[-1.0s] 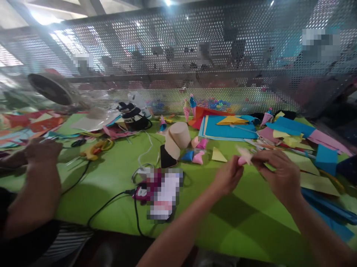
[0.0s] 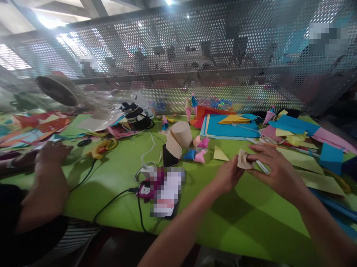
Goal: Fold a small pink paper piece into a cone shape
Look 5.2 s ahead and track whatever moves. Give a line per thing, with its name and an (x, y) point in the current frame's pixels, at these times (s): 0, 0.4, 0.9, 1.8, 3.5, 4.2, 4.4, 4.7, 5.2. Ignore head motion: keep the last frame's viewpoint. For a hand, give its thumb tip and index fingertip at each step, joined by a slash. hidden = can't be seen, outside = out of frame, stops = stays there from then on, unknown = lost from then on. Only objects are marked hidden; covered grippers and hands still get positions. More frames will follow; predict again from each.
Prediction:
pink paper cone: (243, 162) (242, 162) (243, 165) (244, 165) (244, 166) (247, 172) (245, 167) (245, 166) (235, 157)
right hand: (249, 168)/(244, 160) (254, 159)/(250, 159) (245, 171)/(242, 168) (244, 174)/(245, 168) (250, 170)/(247, 166) (274, 143)/(270, 145) (280, 134)/(278, 137) unknown

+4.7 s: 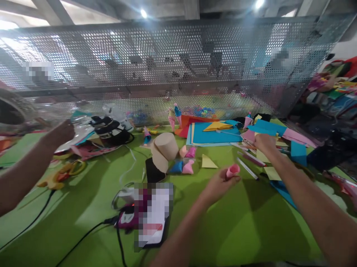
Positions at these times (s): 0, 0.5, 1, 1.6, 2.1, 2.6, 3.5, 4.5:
pink paper cone: (233, 171) (222, 163) (217, 161) (217, 165) (217, 165) (218, 164) (224, 166) (226, 168)
beige tissue piece: hidden (254, 133) (240, 164) (235, 164) (232, 163) (231, 167) (229, 161) (231, 164)
left hand: (241, 178)/(238, 174) (233, 167)/(230, 166) (230, 165)/(227, 161) (227, 169)/(228, 165) (232, 166)/(230, 165) (230, 165)/(224, 166) (227, 171)/(225, 171) (232, 171)/(225, 172)

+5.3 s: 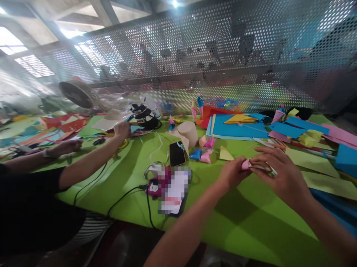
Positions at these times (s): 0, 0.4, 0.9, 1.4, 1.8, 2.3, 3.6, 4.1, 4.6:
left hand: (252, 171)/(245, 170) (252, 171)/(245, 169) (256, 172)/(247, 170) (255, 174)/(248, 171) (254, 170)/(249, 167) (259, 173)/(252, 166) (257, 170)/(247, 166) (259, 173)/(248, 168) (261, 174)/(249, 168)
right hand: (255, 166)/(251, 161) (252, 168)/(250, 163) (258, 164)/(256, 162) (252, 170)/(247, 168) (257, 165)/(254, 158) (249, 173)/(246, 167) (253, 172)/(246, 163) (249, 173)/(247, 166) (250, 172)/(245, 163)

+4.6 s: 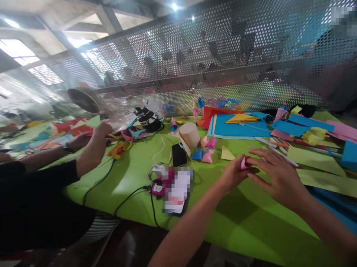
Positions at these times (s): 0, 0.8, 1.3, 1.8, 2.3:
pink paper cone: (244, 164) (247, 168) (246, 166) (248, 164) (254, 160)
left hand: (262, 173)/(250, 167) (264, 180)/(253, 168) (261, 175)/(246, 170) (262, 173)/(249, 169) (261, 169)/(257, 163)
right hand: (251, 172)/(246, 163) (251, 174)/(248, 171) (253, 170)/(250, 168) (253, 168)/(251, 168) (258, 163)/(259, 164)

